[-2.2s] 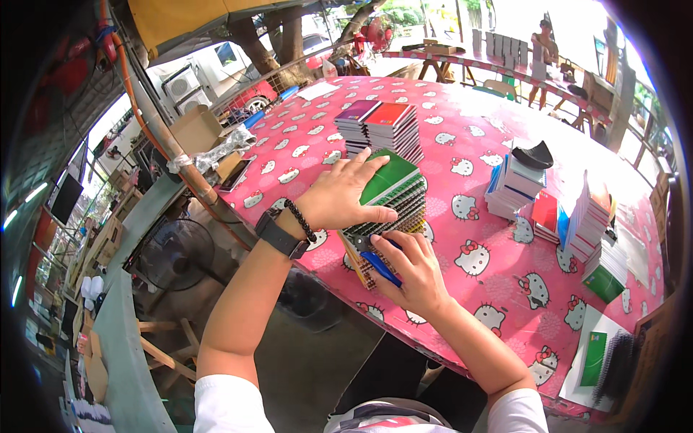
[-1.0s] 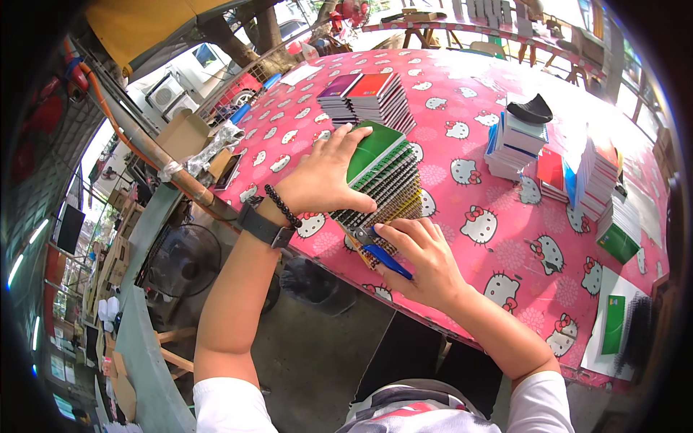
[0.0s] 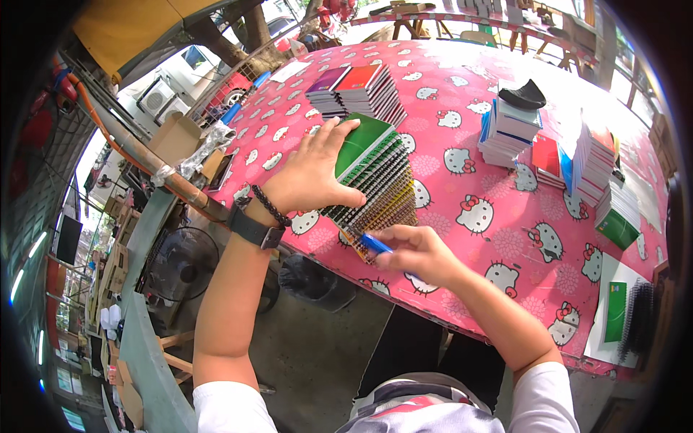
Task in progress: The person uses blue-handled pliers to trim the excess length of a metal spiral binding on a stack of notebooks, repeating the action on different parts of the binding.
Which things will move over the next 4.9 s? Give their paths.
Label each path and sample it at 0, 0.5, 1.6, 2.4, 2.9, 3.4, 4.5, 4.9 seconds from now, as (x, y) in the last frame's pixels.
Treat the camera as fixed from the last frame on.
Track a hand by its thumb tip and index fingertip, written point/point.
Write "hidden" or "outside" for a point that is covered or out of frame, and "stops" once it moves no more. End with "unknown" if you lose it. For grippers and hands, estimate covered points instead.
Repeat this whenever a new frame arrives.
blue-handled pliers: (375, 245) (383, 252) (384, 258) (387, 255) (394, 257) (393, 256) (390, 259) (391, 264)
left hand: (355, 200)/(350, 124) (353, 200)/(351, 123) (354, 199)/(351, 123) (362, 200)/(356, 123) (367, 196)/(360, 120) stops
right hand: (382, 261)/(371, 236) (386, 254)/(373, 250) (389, 257)/(375, 248) (389, 268)/(387, 233) (397, 261)/(386, 248) (397, 267)/(390, 237) (392, 269)/(388, 246) (390, 277)/(391, 244)

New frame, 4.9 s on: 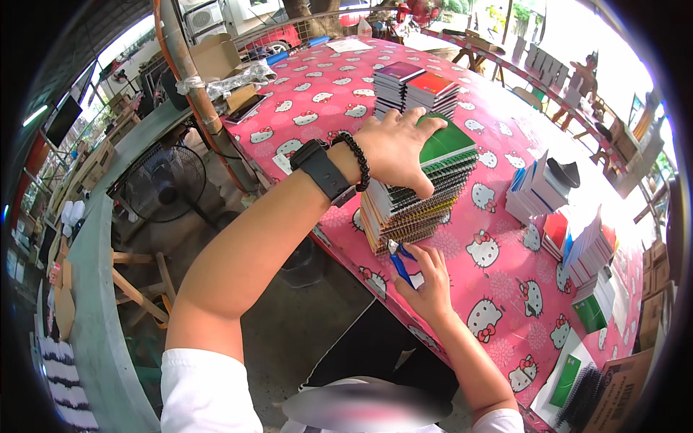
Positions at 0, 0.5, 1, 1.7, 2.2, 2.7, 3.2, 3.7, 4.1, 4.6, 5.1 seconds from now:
right hand: (395, 276)/(408, 245) (397, 276)/(406, 249) (396, 275)/(407, 246) (399, 275)/(408, 245) (394, 278)/(404, 251) (401, 271)/(400, 258) (399, 279)/(405, 248) (402, 266)/(399, 270) (398, 284)/(405, 252) (399, 285)/(407, 258) (396, 274)/(397, 270)

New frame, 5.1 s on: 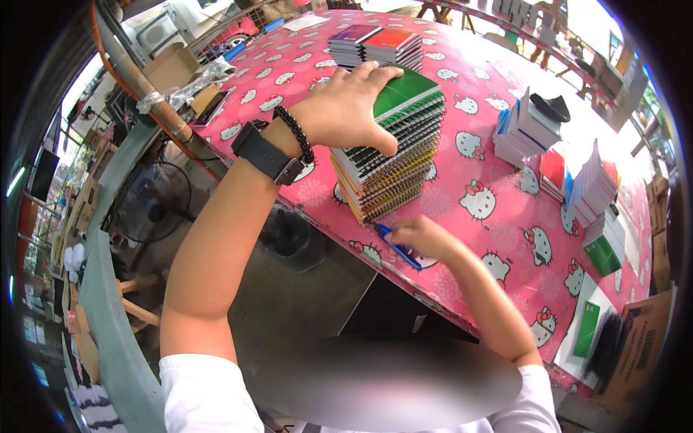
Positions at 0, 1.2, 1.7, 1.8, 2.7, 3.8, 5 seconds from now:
blue-handled pliers: (395, 244) (386, 239) (390, 243) (389, 240) (385, 233) (389, 240) (449, 237)
left hand: (379, 146)/(387, 71) (381, 143)/(389, 70) (379, 143)/(388, 69) (379, 142)/(389, 69) (379, 143)/(390, 69) (382, 142)/(390, 68) (421, 119)/(384, 48)
right hand: (387, 242)/(389, 237) (387, 251)/(390, 227) (392, 256)/(392, 226) (392, 253)/(393, 224) (386, 237)/(393, 238) (391, 253)/(400, 230) (449, 252)/(459, 223)

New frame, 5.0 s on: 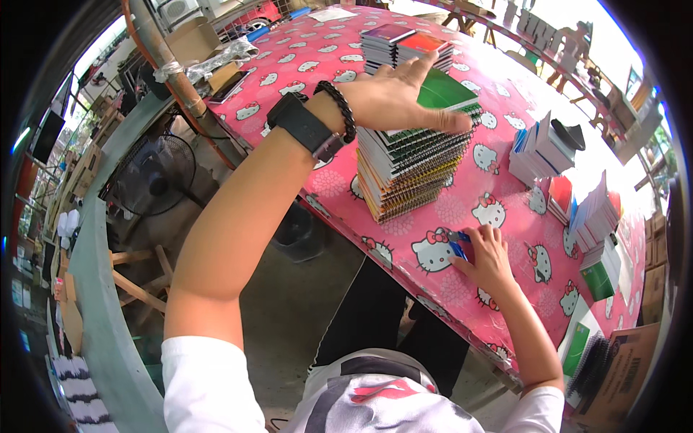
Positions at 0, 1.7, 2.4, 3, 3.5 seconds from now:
green-topped stack of spiral notebooks: (417, 149) (417, 149) (393, 143) (441, 113) (443, 108)
left hand: (455, 127)/(423, 52) (336, 305)/(317, 282) (353, 205)/(355, 177) (409, 178)/(408, 152) (406, 166)/(408, 147)
right hand: (454, 260)/(466, 232) (474, 198)/(476, 190) (397, 232)/(408, 214) (455, 156)/(447, 163) (465, 156)/(457, 157)

